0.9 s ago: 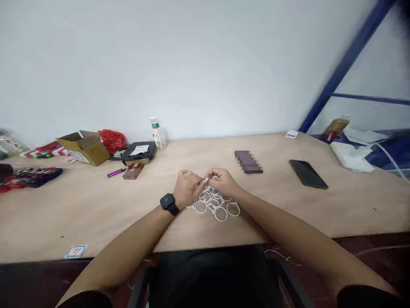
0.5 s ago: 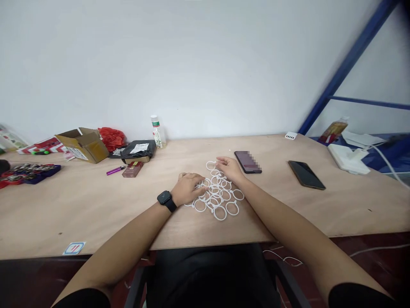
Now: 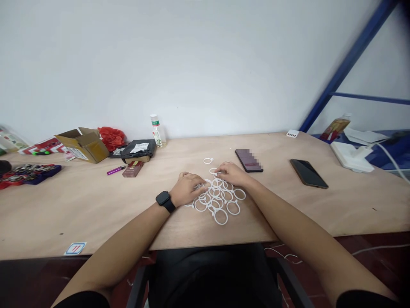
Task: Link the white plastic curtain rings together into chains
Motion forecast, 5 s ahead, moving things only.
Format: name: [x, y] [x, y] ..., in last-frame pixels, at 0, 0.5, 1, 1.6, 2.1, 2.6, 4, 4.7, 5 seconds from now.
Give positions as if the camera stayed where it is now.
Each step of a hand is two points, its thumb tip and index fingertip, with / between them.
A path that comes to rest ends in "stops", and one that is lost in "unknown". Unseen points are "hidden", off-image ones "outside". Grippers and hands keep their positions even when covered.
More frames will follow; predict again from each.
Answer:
white plastic curtain ring: [214, 170] [207, 176] [206, 178] [207, 180] [208, 180] [214, 164] stops
left hand: [208, 188]/[208, 184] [205, 181]/[206, 174] [207, 181]/[204, 182] [207, 183]/[205, 184] [209, 184]/[207, 185] [206, 180]/[204, 172] [207, 181]/[205, 183] [210, 184]/[206, 186] [206, 179]/[204, 178]
right hand: [218, 175]/[215, 173] [209, 177]/[207, 179] [207, 180]/[205, 178] [208, 181]/[206, 181] [210, 183]/[208, 182] [218, 163]/[217, 161] [207, 180]/[207, 178] [213, 181]/[208, 183] [214, 174]/[207, 167]

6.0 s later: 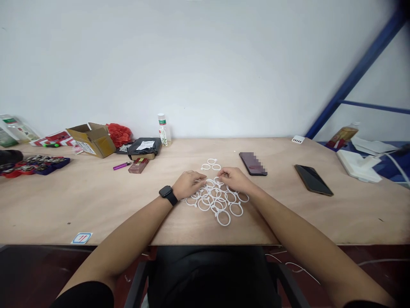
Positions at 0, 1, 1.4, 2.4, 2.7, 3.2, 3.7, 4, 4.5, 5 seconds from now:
white plastic curtain ring: [218, 181] [212, 180] [212, 179] [209, 161] [209, 161] [209, 161] [209, 161] hidden hidden hidden
white plastic curtain ring: hidden hidden hidden [209, 184] [210, 180] [212, 182] [210, 176] [204, 166] stops
left hand: [207, 182]/[208, 178] [213, 183]/[210, 183] [212, 182]/[211, 179] [205, 185]/[206, 185] [210, 181]/[207, 182] [213, 184]/[208, 186] [210, 180]/[209, 177] [209, 183]/[208, 179] [207, 186]/[206, 188] [210, 184]/[208, 184]
right hand: [221, 178]/[218, 177] [215, 182]/[211, 182] [218, 178]/[211, 178] [210, 186]/[206, 185] [213, 180]/[211, 183] [214, 184]/[213, 185] [216, 178]/[209, 176] [220, 171]/[215, 161] [221, 183]/[215, 182] [222, 182]/[216, 182]

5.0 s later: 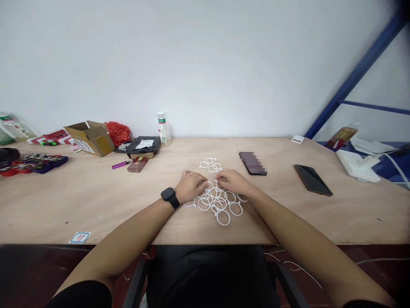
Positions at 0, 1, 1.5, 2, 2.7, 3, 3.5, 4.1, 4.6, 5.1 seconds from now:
white plastic curtain ring: [218, 181] [211, 178] [210, 174] [212, 169] hidden hidden hidden hidden hidden hidden
white plastic curtain ring: hidden hidden hidden [207, 185] [209, 177] [209, 179] [206, 179] [215, 170] hidden hidden
white plastic curtain ring: hidden hidden hidden hidden hidden hidden hidden hidden [202, 188] [208, 179]
left hand: [210, 183]/[208, 183] [207, 180]/[209, 182] [206, 177]/[209, 174] [203, 184]/[202, 185] [207, 178]/[208, 177] [207, 178]/[209, 176] [202, 178]/[205, 179] [198, 185]/[202, 183] [202, 182]/[203, 184] [208, 179]/[207, 178]
right hand: [221, 181]/[216, 181] [216, 178]/[212, 178] [216, 172]/[212, 170] [219, 171]/[215, 168] [210, 179]/[205, 176] [211, 177]/[208, 177] [207, 182]/[206, 182] [218, 172]/[216, 167] [214, 177]/[211, 175] [209, 180]/[206, 182]

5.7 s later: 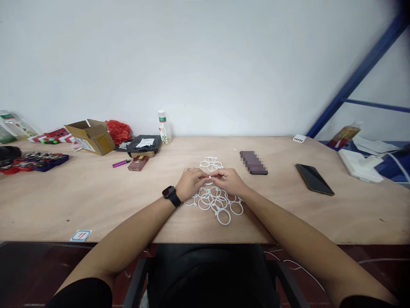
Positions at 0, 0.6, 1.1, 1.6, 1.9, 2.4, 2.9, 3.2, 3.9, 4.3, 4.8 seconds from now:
white plastic curtain ring: [209, 179] [211, 180] [202, 172] [203, 172] [203, 172] hidden hidden hidden hidden hidden hidden
white plastic curtain ring: hidden hidden [232, 185] [232, 185] [227, 186] [208, 182] stops
left hand: [211, 179]/[209, 179] [213, 184]/[213, 183] [201, 175]/[202, 170] [203, 178]/[204, 177] [205, 180]/[206, 179] [210, 179]/[209, 182] [211, 179]/[208, 182] [210, 180]/[207, 184] [213, 182]/[207, 184] [214, 185]/[207, 186] [214, 188]/[208, 187]
right hand: [212, 178]/[208, 177] [217, 179]/[214, 180] [231, 171]/[223, 169] [236, 178]/[230, 177] [237, 184]/[232, 185] [215, 179]/[210, 178] [213, 179]/[210, 179] [213, 180]/[211, 181] [214, 181]/[211, 183] [216, 182]/[212, 184] [219, 182]/[210, 185]

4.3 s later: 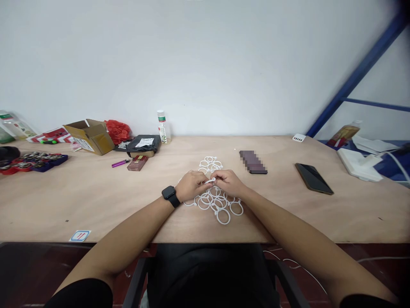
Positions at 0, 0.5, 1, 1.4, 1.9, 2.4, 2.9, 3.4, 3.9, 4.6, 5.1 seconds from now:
white plastic curtain ring: [211, 181] [210, 181] [211, 181] [216, 166] hidden hidden hidden hidden hidden hidden hidden
white plastic curtain ring: hidden hidden hidden hidden [206, 188] [208, 181] [209, 182] [208, 175] hidden hidden hidden
left hand: [213, 185]/[207, 186] [214, 188]/[208, 186] [213, 186]/[207, 187] [209, 182]/[209, 172] [207, 189]/[206, 188] [209, 183]/[208, 180] [212, 184]/[211, 181] [209, 179]/[209, 175] [208, 185]/[208, 183] [207, 178]/[210, 180] [207, 179]/[208, 178]
right hand: [216, 181]/[212, 184] [219, 182]/[209, 184] [219, 181]/[208, 183] [219, 169]/[212, 163] [220, 181]/[210, 180] [211, 182]/[208, 184] [214, 183]/[210, 183] [215, 176]/[211, 176] [214, 183]/[209, 181] [211, 178]/[209, 180] [208, 180]/[209, 181]

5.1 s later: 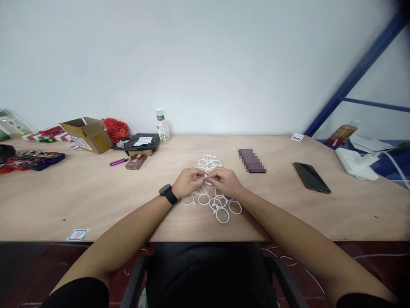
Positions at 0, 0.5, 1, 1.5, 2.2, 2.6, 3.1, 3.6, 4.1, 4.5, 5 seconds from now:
white plastic curtain ring: hidden hidden hidden hidden [199, 188] [206, 179] [209, 179] [212, 172] [218, 163] [223, 163] [223, 163]
left hand: [205, 178]/[207, 177] [206, 177]/[208, 176] [201, 177]/[206, 176] [200, 175]/[205, 175] [198, 185]/[199, 185] [205, 178]/[206, 178] [209, 181]/[210, 180] [210, 182]/[210, 174] [207, 182]/[207, 182] [207, 177]/[208, 179] [211, 183]/[210, 183]
right hand: [207, 178]/[207, 180] [207, 178]/[207, 179] [207, 178]/[205, 179] [207, 176]/[205, 177] [214, 172]/[211, 172] [207, 178]/[205, 179] [213, 179]/[206, 180] [218, 169]/[210, 165] [215, 172]/[209, 166] [211, 178]/[206, 177] [215, 180]/[211, 181]

